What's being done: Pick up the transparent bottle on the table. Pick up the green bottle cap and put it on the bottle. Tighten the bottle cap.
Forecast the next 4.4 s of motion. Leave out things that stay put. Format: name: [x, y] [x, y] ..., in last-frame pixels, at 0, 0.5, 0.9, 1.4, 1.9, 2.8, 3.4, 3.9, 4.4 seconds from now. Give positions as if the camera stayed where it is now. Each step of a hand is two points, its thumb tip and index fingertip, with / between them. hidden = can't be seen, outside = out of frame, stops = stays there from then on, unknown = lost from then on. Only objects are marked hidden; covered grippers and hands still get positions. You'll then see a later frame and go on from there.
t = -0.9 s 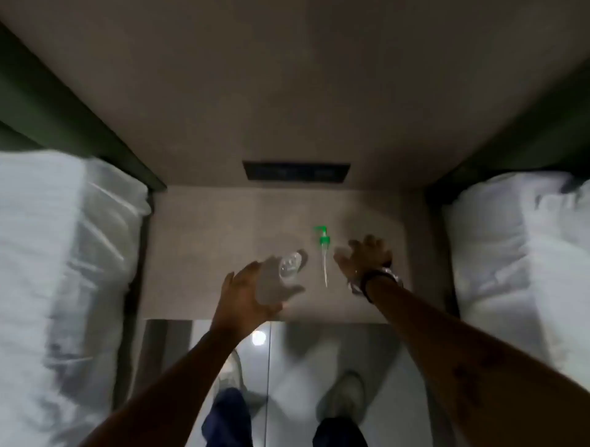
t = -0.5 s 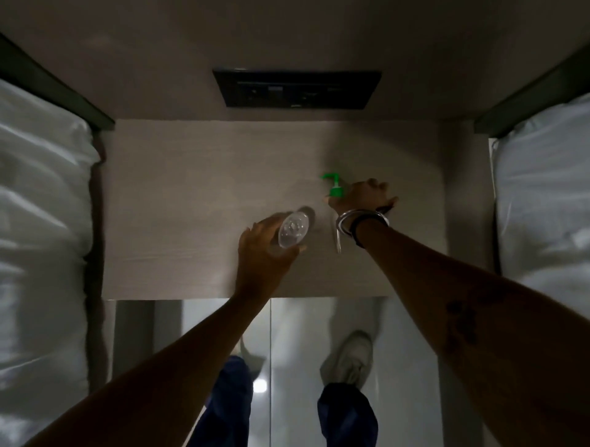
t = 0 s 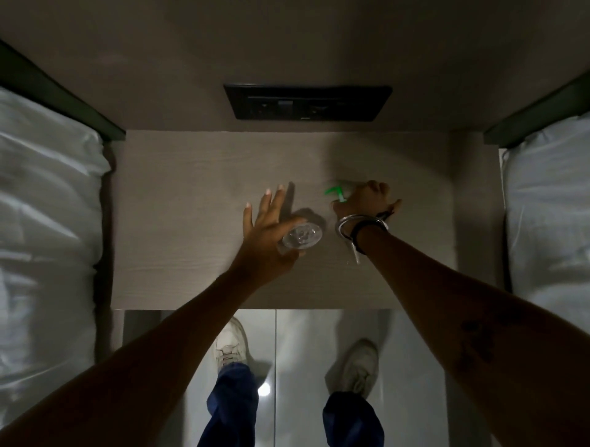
green pump cap with tube: [340, 196] [366, 173] [335, 183] [304, 221] [302, 222] [307, 228] stops
left hand: [302, 248]/[304, 218] [302, 243]/[308, 213] [302, 244]/[306, 207] [303, 240]/[301, 202] [301, 244]/[296, 210] [304, 244]/[299, 208] [313, 245]/[308, 210] stops
right hand: [340, 202]/[353, 200] [360, 181]/[367, 169] [325, 191]/[334, 177] [302, 225]/[305, 215] [294, 232]/[301, 204] [279, 252]/[306, 205] [292, 235]/[311, 219] [282, 245]/[309, 207] [288, 238]/[301, 209]

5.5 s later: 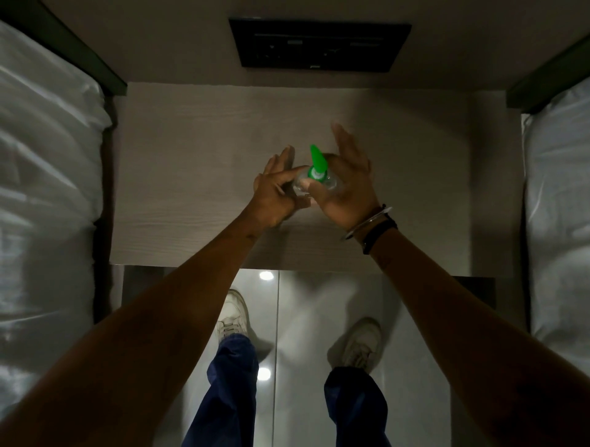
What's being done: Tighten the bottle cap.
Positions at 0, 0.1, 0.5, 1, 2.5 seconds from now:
left hand: [321, 199]/[310, 160] [324, 201]/[312, 163] [315, 201]/[310, 164] [313, 199]/[306, 163] [309, 188]/[314, 168]
right hand: [299, 179]/[310, 160] [301, 180]/[316, 170] [311, 185]/[312, 167] [308, 180]/[312, 169] [301, 179]/[324, 191]

